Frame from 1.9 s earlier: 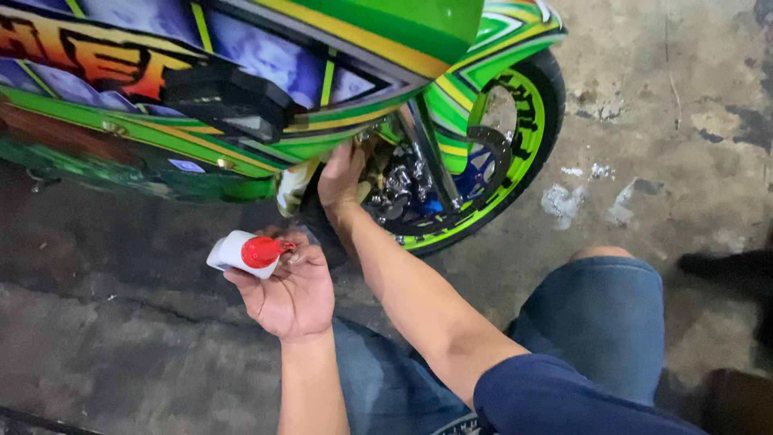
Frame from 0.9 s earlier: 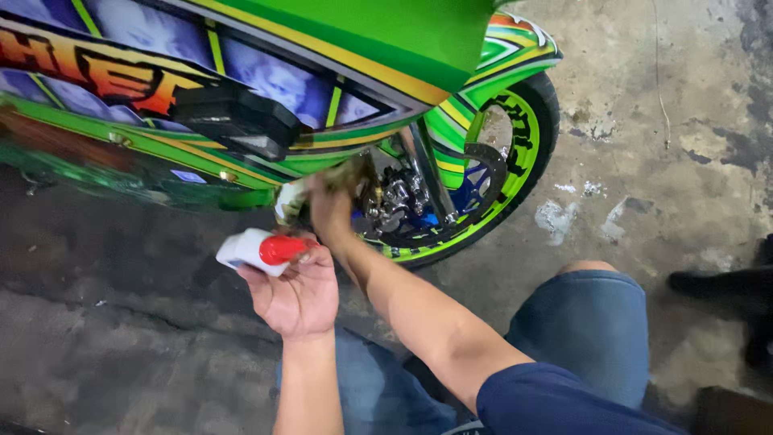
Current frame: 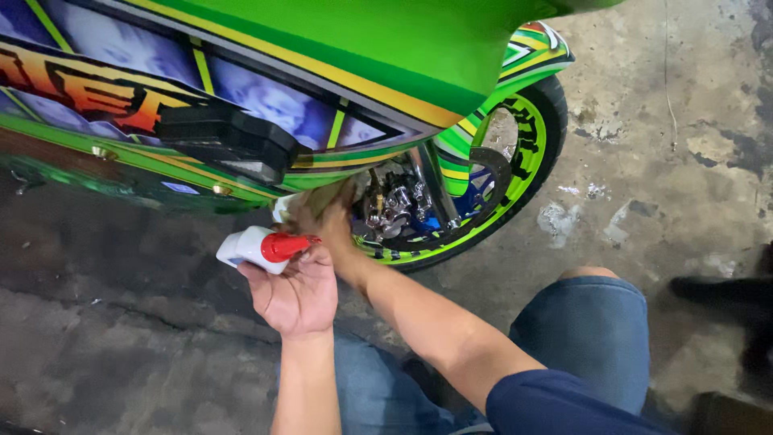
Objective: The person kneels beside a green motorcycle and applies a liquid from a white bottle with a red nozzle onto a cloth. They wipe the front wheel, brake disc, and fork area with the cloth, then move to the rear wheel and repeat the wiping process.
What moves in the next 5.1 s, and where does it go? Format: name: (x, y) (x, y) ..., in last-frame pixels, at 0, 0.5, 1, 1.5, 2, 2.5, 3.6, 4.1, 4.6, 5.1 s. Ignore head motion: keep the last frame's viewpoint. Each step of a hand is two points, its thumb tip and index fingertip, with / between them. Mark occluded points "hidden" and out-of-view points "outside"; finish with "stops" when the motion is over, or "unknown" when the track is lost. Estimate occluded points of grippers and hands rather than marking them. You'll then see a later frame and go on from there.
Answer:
white bottle with red nozzle: (258, 249) (267, 240) (252, 252) (260, 241) (260, 243) (266, 250) (335, 225) (348, 216) (350, 212) (352, 211)
yellow-green cloth: (324, 203) (351, 228) (353, 238) (357, 250) (397, 264) (429, 255) (520, 168) (509, 150) (510, 144) (507, 141)
left hand: (238, 271)/(256, 236) (245, 260)/(265, 227) (228, 273)/(248, 241) (241, 263)/(258, 230) (239, 265)/(257, 231) (246, 271)/(269, 236) (313, 246)/(344, 217) (324, 234)/(351, 204) (325, 232)/(348, 199) (329, 230)/(354, 198)
right hand: (300, 219)/(333, 182) (358, 267)/(348, 248) (327, 265)/(342, 229) (354, 272)/(359, 246) (386, 272)/(391, 254) (412, 267)/(419, 260) (540, 177)/(544, 164) (522, 193)/(527, 189) (523, 166)/(527, 155) (522, 159)/(526, 151)

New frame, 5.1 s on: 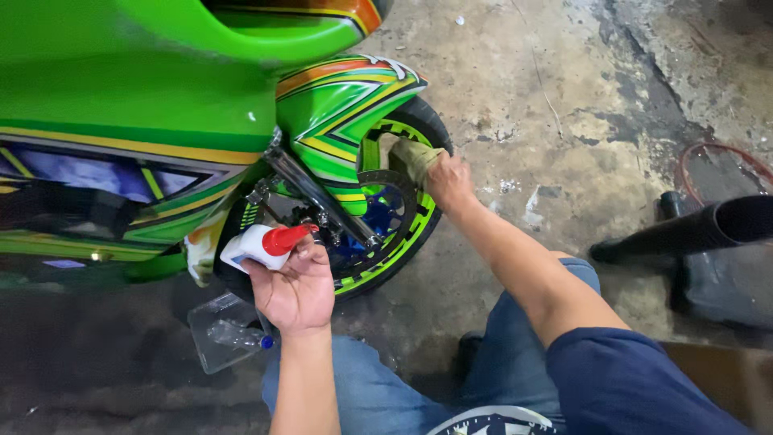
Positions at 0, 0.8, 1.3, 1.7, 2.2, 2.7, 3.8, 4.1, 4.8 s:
white bottle with red nozzle: (261, 247) (249, 255) (229, 264) (231, 261) (231, 265) (228, 272) (212, 289) (224, 279) (231, 274)
yellow-green cloth: (412, 157) (372, 145) (391, 148) (392, 149) (385, 149) (381, 145) (397, 230) hidden hidden
left hand: (240, 269)/(261, 234) (229, 276)/(250, 240) (209, 289)/(228, 252) (208, 286)/(228, 254) (212, 289)/(232, 255) (206, 299)/(222, 268) (191, 314)/(217, 276) (202, 300)/(222, 267) (212, 296)/(227, 263)
right hand: (428, 170)/(431, 163) (362, 149)/(356, 164) (365, 163)/(364, 166) (375, 160)/(370, 170) (373, 158)/(390, 153) (361, 156)/(355, 163) (394, 183)/(373, 196) (400, 180)/(380, 193) (404, 177)/(383, 190)

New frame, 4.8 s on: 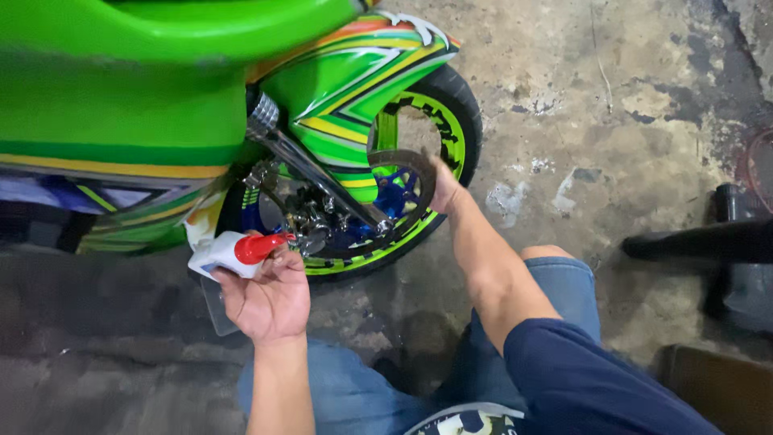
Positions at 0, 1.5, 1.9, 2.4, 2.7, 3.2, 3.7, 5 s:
white bottle with red nozzle: (233, 254) (219, 264) (228, 254) (225, 252) (215, 265) (176, 307) (213, 301) (241, 257)
yellow-green cloth: hidden hidden (419, 188) (432, 197) (440, 202) (385, 257) (384, 251) (419, 234)
left hand: (212, 277)/(230, 241) (197, 291)/(215, 250) (206, 280)/(224, 241) (202, 280)/(225, 239) (194, 291)/(218, 248) (153, 332)/(183, 293) (188, 325)/(206, 288) (219, 283)/(244, 243)
right hand: (426, 148)/(403, 161) (425, 147)/(401, 152) (421, 151)/(400, 162) (445, 149)/(422, 152) (447, 174)/(439, 171) (390, 227)/(380, 221) (415, 203)/(375, 200) (441, 199)/(415, 193)

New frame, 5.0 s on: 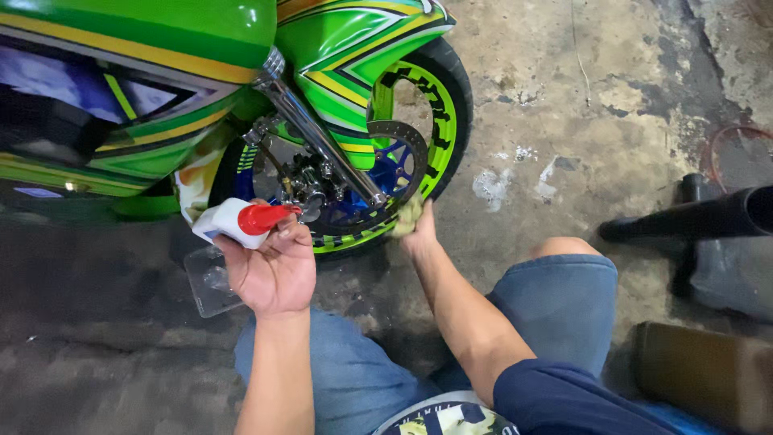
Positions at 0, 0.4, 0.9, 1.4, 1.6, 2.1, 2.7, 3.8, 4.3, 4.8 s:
white bottle with red nozzle: (237, 222) (224, 224) (214, 229) (211, 231) (219, 230) (227, 222) (212, 231) (224, 232) (207, 241) (247, 218)
yellow-green cloth: (407, 217) (432, 145) (407, 155) (396, 159) (407, 161) (413, 176) (410, 176) (413, 190) (405, 186) (428, 171)
left hand: (214, 246)/(240, 209) (198, 249)/(222, 212) (189, 252)/(217, 218) (186, 253)/(218, 222) (192, 254)/(223, 220) (203, 241)/(232, 209) (187, 254)/(213, 224) (199, 254)/(229, 224) (184, 264)/(216, 239) (221, 238)/(250, 208)
right hand: (429, 183)/(404, 178) (392, 174)/(395, 166) (394, 156)/(399, 147) (378, 164)/(374, 149) (381, 162)/(378, 147) (401, 185)/(398, 166) (399, 169)/(391, 157) (412, 190)/(414, 175) (398, 191)/(399, 173) (421, 197)/(415, 178)

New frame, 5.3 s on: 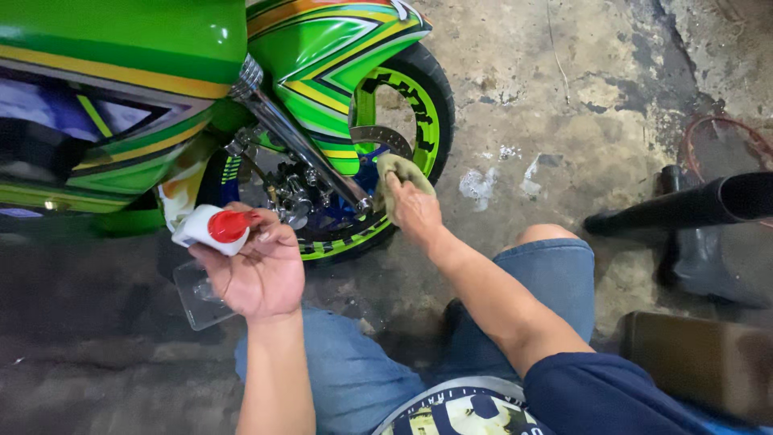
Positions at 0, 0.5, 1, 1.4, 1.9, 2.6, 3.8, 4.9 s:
white bottle with red nozzle: (215, 230) (220, 225) (216, 224) (194, 246) (213, 232) (204, 239) (202, 235) (196, 245)
yellow-green cloth: (399, 179) (396, 188) (382, 199) (376, 194) (372, 185) (377, 201) (348, 229) (337, 225)
left hand: (190, 255)/(218, 221) (193, 250)/(221, 212) (190, 248)/(217, 210) (171, 268)/(206, 239) (189, 257)/(214, 221) (179, 264)/(205, 228) (175, 263)/(201, 226) (169, 266)/(204, 231)
right hand: (397, 197)/(392, 182) (378, 198)/(371, 188) (392, 188)/(379, 180) (369, 177)/(359, 181) (375, 187)/(363, 182) (374, 228)/(371, 216) (353, 245)/(357, 234) (326, 247)/(342, 231)

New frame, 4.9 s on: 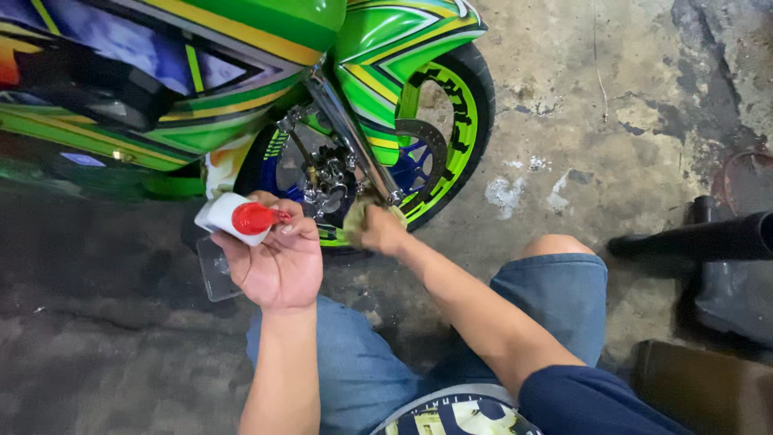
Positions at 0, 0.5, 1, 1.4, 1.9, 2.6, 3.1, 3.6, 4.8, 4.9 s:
white bottle with red nozzle: (238, 219) (257, 200) (240, 211) (252, 200) (276, 207) (280, 201) (301, 203) (294, 199) (244, 206) (240, 208)
yellow-green cloth: (361, 217) (358, 214) (366, 210) (369, 211) (388, 187) (382, 194) (385, 234) (418, 176) (400, 190) (398, 185)
left hand: (212, 236)/(247, 206) (232, 220)/(254, 189) (216, 232)/(240, 199) (231, 214)/(245, 190) (269, 213)/(260, 193) (277, 205)/(264, 189) (294, 206)/(285, 193) (281, 201)/(280, 191) (215, 217)/(235, 195) (213, 222)/(231, 198)
right hand: (349, 237)/(365, 224) (353, 238)/(368, 223) (344, 230)/(350, 220) (359, 219)/(357, 209) (390, 215)/(380, 204) (377, 225)/(368, 217) (403, 206)/(392, 205) (418, 198)/(412, 184) (361, 218)/(367, 193) (348, 226)/(360, 192)

